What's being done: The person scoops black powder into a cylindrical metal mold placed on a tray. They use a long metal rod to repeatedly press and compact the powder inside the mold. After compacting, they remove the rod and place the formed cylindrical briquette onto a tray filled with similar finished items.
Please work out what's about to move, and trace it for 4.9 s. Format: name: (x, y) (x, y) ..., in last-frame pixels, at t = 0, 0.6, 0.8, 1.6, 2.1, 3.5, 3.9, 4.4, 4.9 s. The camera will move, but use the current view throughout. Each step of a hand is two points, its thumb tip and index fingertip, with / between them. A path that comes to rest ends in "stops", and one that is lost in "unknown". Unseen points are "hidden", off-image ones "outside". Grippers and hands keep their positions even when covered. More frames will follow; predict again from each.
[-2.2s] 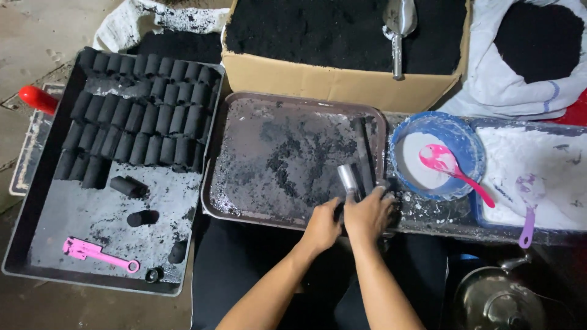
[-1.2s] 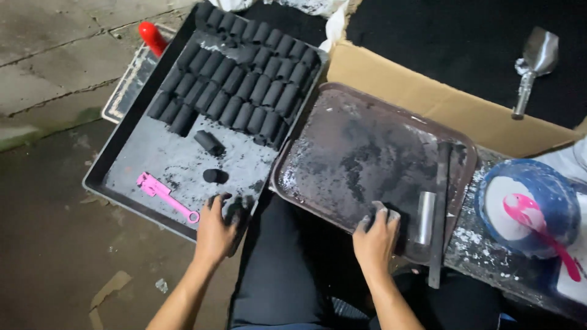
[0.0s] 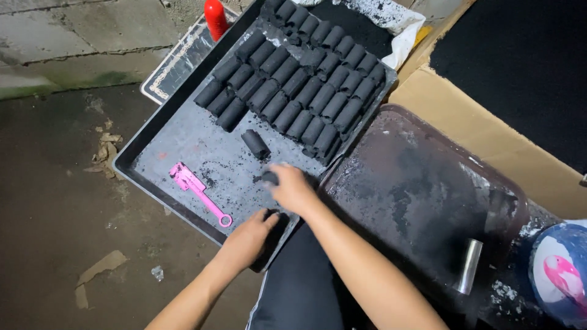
short black briquette piece: (270, 178) (447, 221) (450, 215) (428, 207) hidden hidden hidden hidden hidden
short black briquette piece: (273, 218) (401, 206) (422, 205) (434, 208) hidden hidden hidden hidden hidden
small heap of black powder: (402, 204) (402, 204) (402, 204) (420, 189) (421, 196) (424, 209) (421, 197) stops
left hand: (260, 238)/(275, 216) (396, 219)/(404, 191) (413, 216)/(427, 193) (441, 228)/(446, 190) (436, 221)/(449, 194) (441, 250)/(432, 188) (454, 195)/(438, 163) (432, 205)/(414, 179) (414, 251)/(429, 195)
right hand: (273, 187)/(267, 174) (433, 222)/(439, 210) (445, 219)/(451, 206) (433, 218)/(437, 207) (431, 219)/(436, 202) (480, 216)/(495, 212) (457, 191)/(463, 185) (466, 220)/(476, 219) (418, 254)/(450, 219)

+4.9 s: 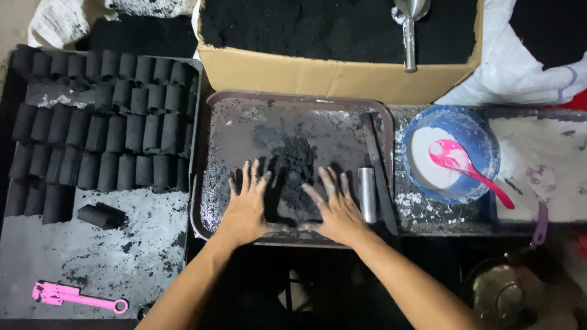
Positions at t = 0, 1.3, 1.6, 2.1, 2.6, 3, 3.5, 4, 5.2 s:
small heap of black powder: (293, 170) (286, 171) (287, 171) (285, 169) (280, 169) (273, 159) (282, 168) (301, 170) (296, 171)
left hand: (287, 232)/(270, 173) (276, 174)/(284, 161) (277, 191)/(275, 156) (287, 197)/(265, 155) (280, 208)/(267, 150) (284, 181)/(238, 146) (282, 176)/(254, 147) (299, 160)/(300, 153) (367, 191)/(357, 197)
right hand: (304, 226)/(306, 181) (300, 169)/(291, 160) (304, 178)/(296, 158) (301, 177)/(300, 155) (291, 195)/(288, 154) (289, 150)/(289, 138) (325, 149)/(331, 144) (323, 169)/(331, 152) (374, 194)/(379, 181)

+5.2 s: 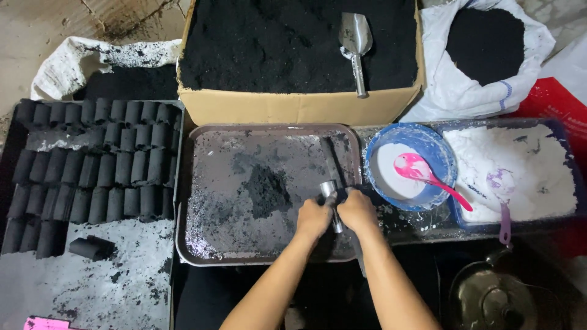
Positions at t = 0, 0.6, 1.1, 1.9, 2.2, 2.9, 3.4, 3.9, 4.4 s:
cylindrical metal mold: (331, 204) (300, 198) (226, 197) (191, 210) (194, 211) (180, 230) (247, 211) (335, 188) (354, 186)
long dark metal rod: (345, 197) (321, 205) (248, 202) (214, 214) (218, 214) (205, 236) (264, 222) (344, 209) (358, 210)
left hand: (332, 202)/(326, 209) (311, 193)/(309, 197) (242, 196)/(240, 206) (207, 215)/(210, 218) (213, 213)/(215, 213) (199, 229)/(197, 235) (262, 214)/(254, 224) (338, 198)/(330, 198) (350, 194)/(343, 190)
right hand: (343, 206)/(348, 194) (326, 204)/(327, 195) (300, 168)/(307, 163) (285, 156)/(285, 147) (307, 186)/(306, 176) (275, 164)/(278, 150) (321, 170)/(310, 162) (392, 194)/(384, 176) (393, 203)/(388, 187)

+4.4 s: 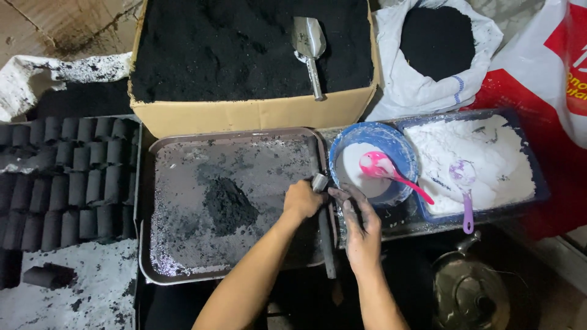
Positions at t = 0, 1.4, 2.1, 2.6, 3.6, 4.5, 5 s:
cylindrical metal mold: (318, 186) (304, 188) stops
long dark metal rod: (323, 211) (316, 195) stops
small heap of black powder: (229, 205) (220, 200) (225, 201) (219, 204) stops
left hand: (315, 195)/(309, 191) (209, 209)/(202, 183) (199, 204)/(206, 188) (207, 225)/(201, 194) (213, 222)/(195, 188) (212, 246)/(187, 192) (205, 222)/(199, 177)
right hand: (347, 202)/(342, 186) (224, 205)/(215, 185) (231, 193)/(218, 182) (218, 207)/(215, 194) (224, 209)/(218, 190) (242, 235)/(227, 195) (228, 213)/(214, 186)

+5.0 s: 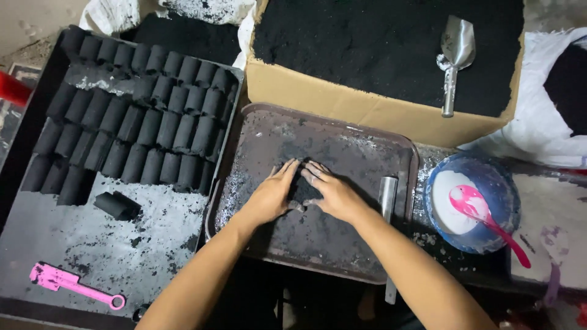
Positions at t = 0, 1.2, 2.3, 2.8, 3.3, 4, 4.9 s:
cylindrical metal mold: (387, 199) (385, 203) (335, 226) (336, 222) (342, 220) (361, 196) (356, 193)
small heap of black powder: (301, 185) (307, 186) (307, 186) (307, 186) (307, 186) (318, 189) (316, 187)
left hand: (287, 207)/(296, 159) (295, 212)/(286, 190) (348, 260)/(342, 221) (357, 250)/(355, 225) (357, 243)/(355, 212) (325, 219)/(330, 184) (299, 188)/(311, 176)
right hand: (308, 203)/(304, 172) (386, 195)/(393, 190) (378, 243)/(380, 223) (353, 243)/(357, 224) (354, 231)/(361, 213) (358, 211)/(368, 202) (354, 207)/(365, 195)

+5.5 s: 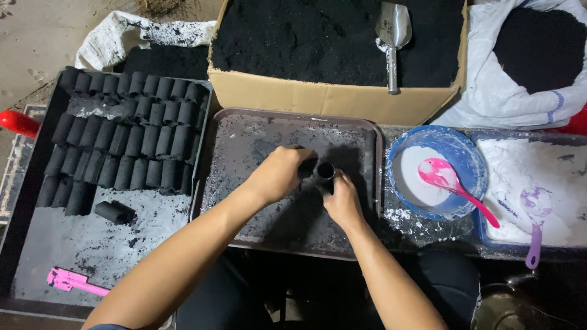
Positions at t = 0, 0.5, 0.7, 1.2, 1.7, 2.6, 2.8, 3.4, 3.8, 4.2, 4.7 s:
small heap of black powder: (273, 158) (273, 158) (273, 158) (273, 158) (291, 165) (294, 169) (288, 168) (270, 164) (270, 164) (288, 163) (283, 170)
left hand: (298, 170)/(311, 158) (314, 166)/(324, 164) (318, 164)/(324, 164) (319, 165)/(328, 164) (286, 181)/(296, 150) (287, 171)/(298, 163) (301, 166)/(314, 160) (313, 162)/(324, 161) (316, 165)/(325, 163) (303, 193)/(308, 165) (283, 198)/(297, 186)

